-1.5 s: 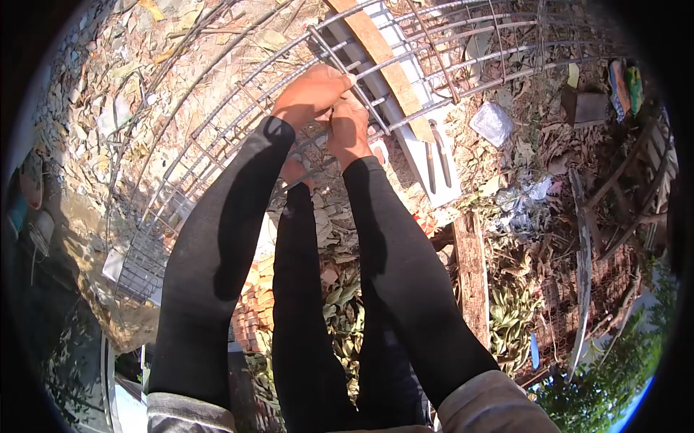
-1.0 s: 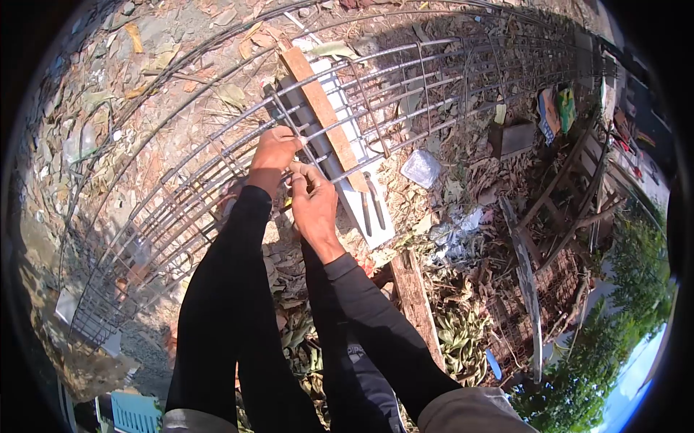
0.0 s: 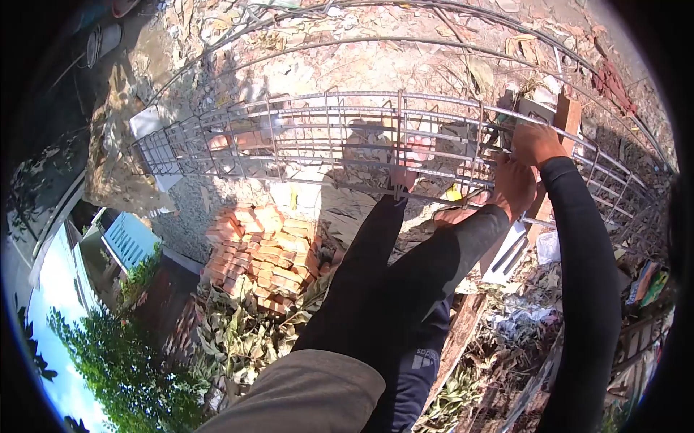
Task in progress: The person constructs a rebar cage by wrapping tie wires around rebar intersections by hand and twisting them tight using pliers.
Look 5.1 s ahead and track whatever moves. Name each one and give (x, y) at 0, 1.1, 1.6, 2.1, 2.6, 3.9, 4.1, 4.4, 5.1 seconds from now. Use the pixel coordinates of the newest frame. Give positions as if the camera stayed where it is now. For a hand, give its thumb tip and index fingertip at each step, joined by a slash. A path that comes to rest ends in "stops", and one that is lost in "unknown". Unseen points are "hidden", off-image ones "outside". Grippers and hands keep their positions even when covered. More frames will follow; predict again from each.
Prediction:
long-handled steel pincer pliers: (507, 254) (507, 254) (507, 254) (507, 254) (509, 254) (565, 212) (566, 212) (561, 214) (569, 317)
left hand: (529, 176)/(531, 173) (527, 176)/(530, 177) (529, 176)/(529, 174) (526, 176)/(529, 169) (529, 178)/(532, 174) (528, 176)/(531, 176) (527, 176)/(531, 178) (529, 174)/(532, 174) (581, 325)/(578, 279)
right hand: (521, 143)/(521, 141) (538, 181)/(539, 187) (538, 186)/(535, 187) (541, 181)/(534, 186) (503, 257)/(519, 255) (581, 248)/(584, 205) (585, 247)/(587, 203) (577, 252)/(578, 205) (549, 346)/(574, 317)

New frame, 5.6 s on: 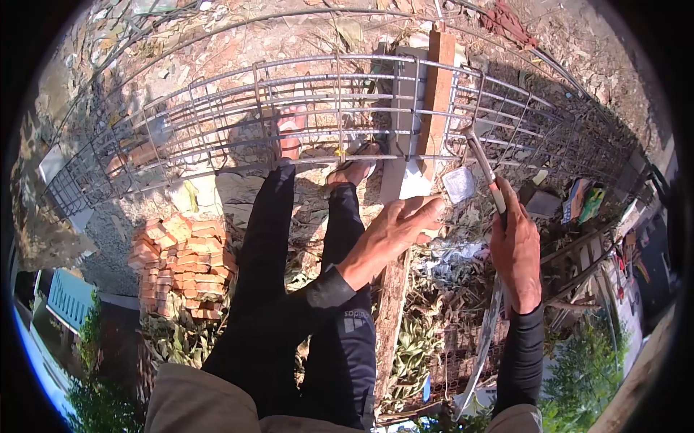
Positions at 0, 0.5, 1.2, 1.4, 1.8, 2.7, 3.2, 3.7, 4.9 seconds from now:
long-handled steel pincer pliers: (487, 173) (448, 137) (442, 140) (442, 141) (441, 144) (446, 129) (437, 155) (451, 140) (330, 280)
thin steel tie wire: (415, 111) (413, 110) (407, 111) (407, 110) (398, 106) (402, 108) (403, 109) (407, 110) hidden
left hand: (432, 205)/(436, 203) (314, 261)/(322, 258) (317, 259)/(323, 257) (318, 258)/(324, 257) (320, 258)/(325, 257) (325, 257)/(332, 254) (325, 255)/(331, 252) (327, 256)/(330, 252) (321, 235)/(337, 221)
right hand: (504, 215)/(503, 174) (473, 172)/(472, 127) (472, 172)/(460, 135) (470, 171)/(461, 137) (449, 140)/(456, 167) (470, 152)/(476, 119) (434, 184)/(445, 183) (458, 155)/(467, 161) (343, 305)/(314, 323)

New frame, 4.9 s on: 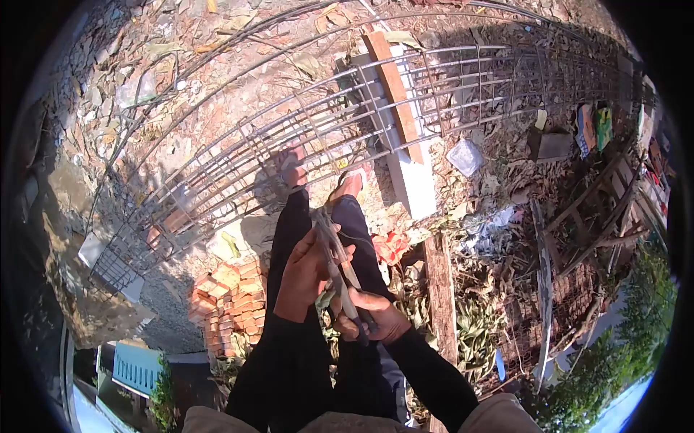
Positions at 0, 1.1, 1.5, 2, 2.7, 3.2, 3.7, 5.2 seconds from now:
long-handled steel pincer pliers: (342, 271) (424, 188) stops
thin steel tie wire: hidden (355, 239) (364, 223) (332, 209) (316, 123) (313, 127) (323, 135) (305, 142)
left hand: (323, 236)/(335, 222) (351, 221)/(353, 218) (357, 217)/(359, 215) (322, 209)/(322, 207) (316, 132)/(314, 133) (313, 133)/(315, 134) (317, 132)/(317, 133) (308, 125)/(304, 127)
right hand: (354, 287)/(335, 308) (424, 200)/(435, 186) (374, 227)/(370, 217) (359, 213)/(346, 207) (317, 108)/(326, 109) (315, 127)/(327, 121) (328, 138)/(343, 143) (300, 156)/(301, 146)

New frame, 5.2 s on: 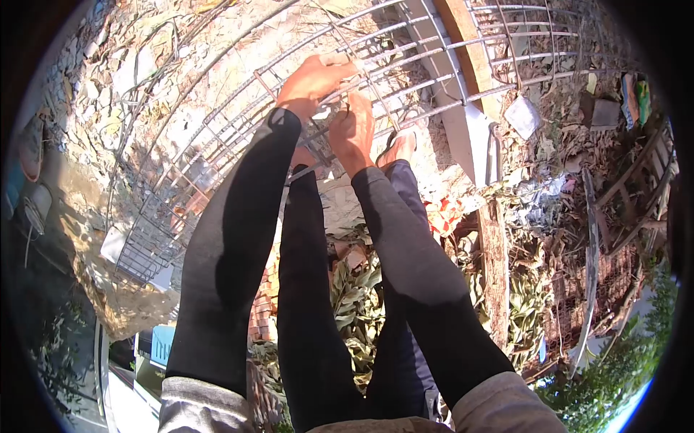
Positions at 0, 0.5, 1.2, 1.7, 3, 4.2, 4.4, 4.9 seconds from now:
long-handled steel pincer pliers: (493, 156) (493, 156) (493, 156) (493, 156) (491, 153) (410, 89) (408, 89) (418, 103)
thin steel tie wire: (349, 91) (349, 88) (356, 99) (384, 103) hidden (365, 79) stops
left hand: (353, 68)/(345, 72) (344, 75)/(347, 68) (354, 78)/(347, 80) (398, 125)/(401, 118) (366, 86)/(359, 77) (359, 85)/(363, 84) stops
right hand: (345, 109)/(344, 96) (343, 97)/(341, 98) (363, 94)/(350, 105) (378, 79)/(393, 90) (483, 169)/(504, 157) (455, 103)/(416, 65) (454, 108)/(419, 68) (405, 105)/(430, 113)

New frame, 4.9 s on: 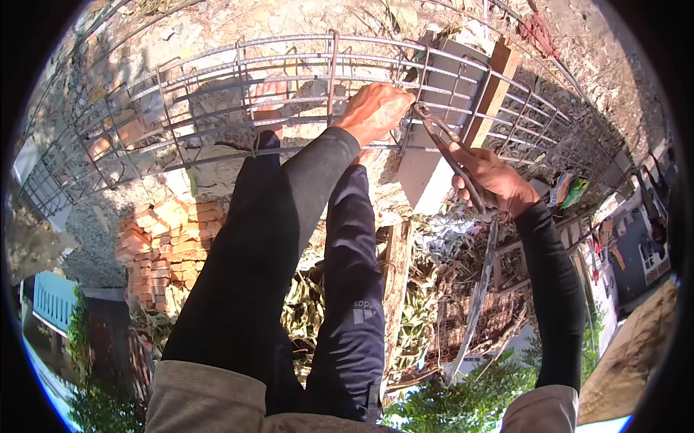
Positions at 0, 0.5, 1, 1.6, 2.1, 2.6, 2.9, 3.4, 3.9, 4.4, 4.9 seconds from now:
long-handled steel pincer pliers: (449, 149) (445, 133) (450, 146) (443, 145) (446, 138) (455, 122) (441, 148) (454, 133) (455, 134) (441, 213) (447, 193)
right hand: (449, 150)/(448, 158) (464, 144)/(465, 161) (457, 173)/(454, 167) (458, 165)/(456, 172) (463, 158)/(465, 170) (486, 143)/(493, 122) (451, 172)/(451, 186) (464, 166)/(475, 161) (472, 159)/(485, 136) (431, 220)/(416, 214) (428, 202)/(449, 193)

